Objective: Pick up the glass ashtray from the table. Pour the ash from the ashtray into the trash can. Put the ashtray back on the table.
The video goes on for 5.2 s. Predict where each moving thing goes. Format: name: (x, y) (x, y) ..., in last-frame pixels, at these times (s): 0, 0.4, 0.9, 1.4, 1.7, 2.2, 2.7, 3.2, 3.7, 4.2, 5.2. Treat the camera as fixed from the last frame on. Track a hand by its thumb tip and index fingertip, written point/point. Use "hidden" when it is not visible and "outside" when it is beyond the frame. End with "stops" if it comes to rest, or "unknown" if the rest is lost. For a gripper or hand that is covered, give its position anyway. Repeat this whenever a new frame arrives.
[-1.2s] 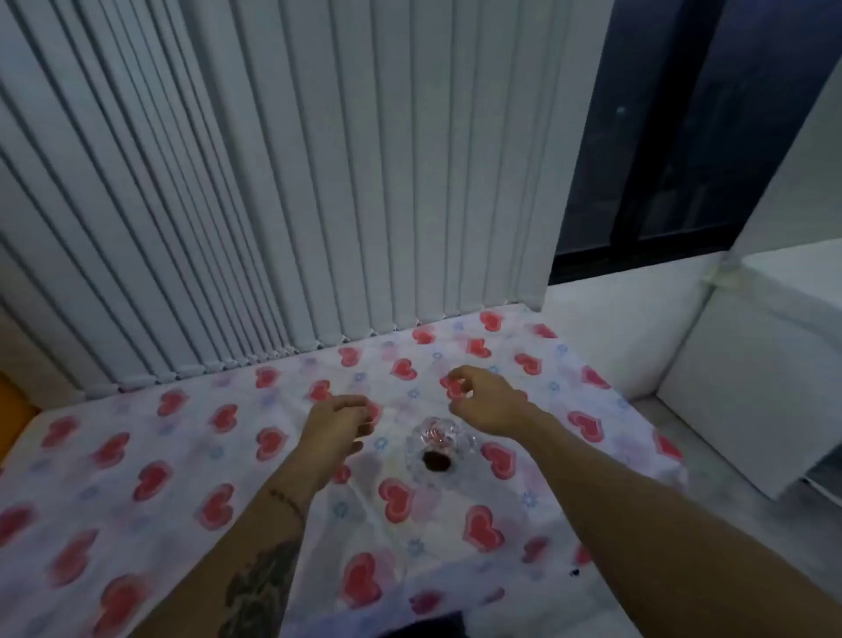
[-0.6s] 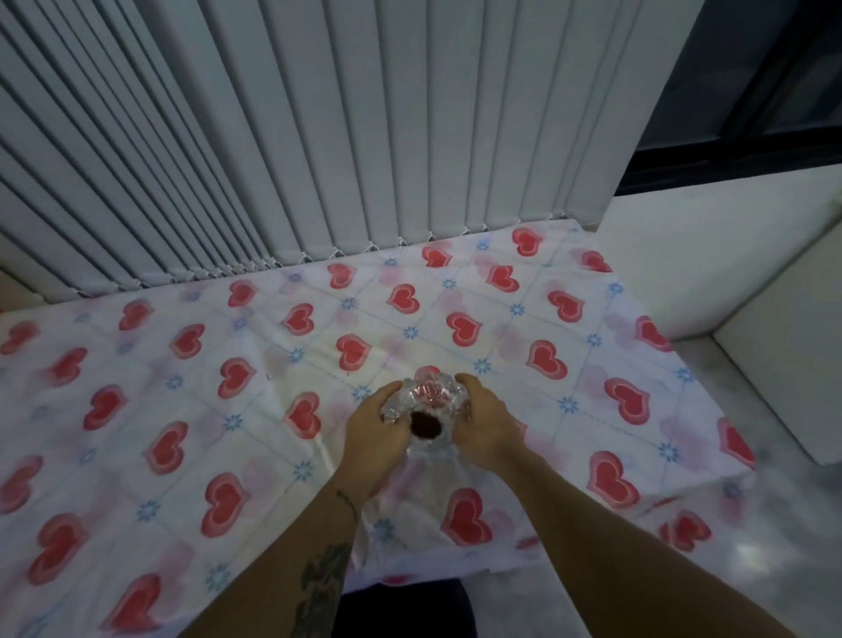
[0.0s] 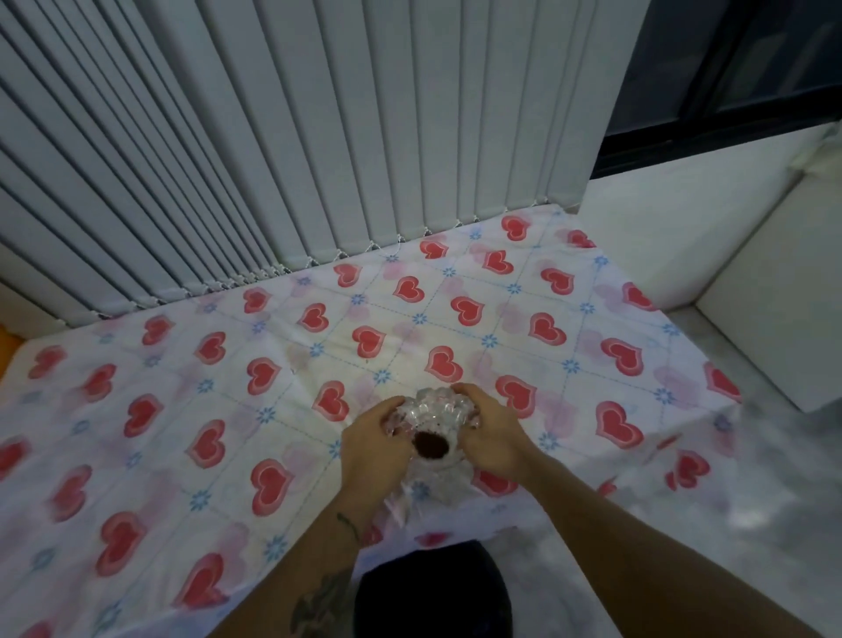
glass ashtray: (432, 428) (375, 594) outside outside (432, 621) (433, 610) (420, 605) (426, 600) (426, 608) (425, 633) (442, 619)
left hand: (407, 426)/(410, 399) (355, 556)/(373, 527) outside/(392, 632) (397, 628)/(412, 595) (409, 601)/(427, 579) (388, 595)/(389, 561) (380, 600)/(384, 566) (390, 597)/(391, 560) (418, 603)/(428, 585) (413, 616)/(421, 591) (428, 597)/(437, 584)
right hand: (459, 430)/(449, 393) (398, 607)/(417, 521) outside outside/(448, 596) (449, 623)/(441, 603) (440, 635)/(435, 602) (442, 615)/(432, 586) (449, 609)/(436, 587) (444, 617)/(432, 592) (432, 627)/(435, 590) (467, 615)/(459, 580)

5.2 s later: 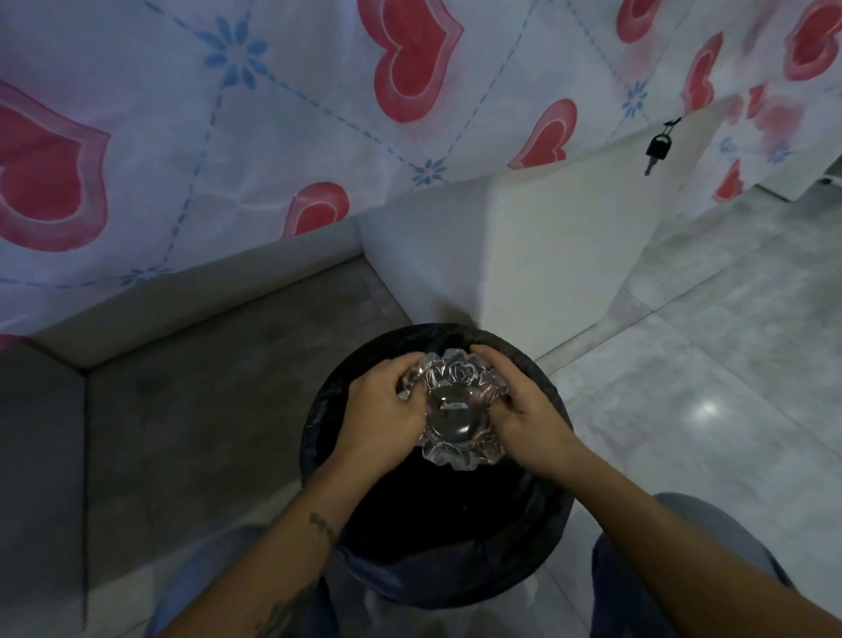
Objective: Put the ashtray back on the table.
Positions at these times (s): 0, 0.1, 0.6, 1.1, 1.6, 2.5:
glass ashtray: (454, 408) (458, 395) (490, 232) hidden hidden outside
left hand: (423, 381)/(434, 360) (423, 365)/(430, 338) (444, 197)/(441, 145) unknown
right hand: (494, 401)/(469, 351) (499, 391)/(473, 338) (532, 188)/(498, 138) unknown

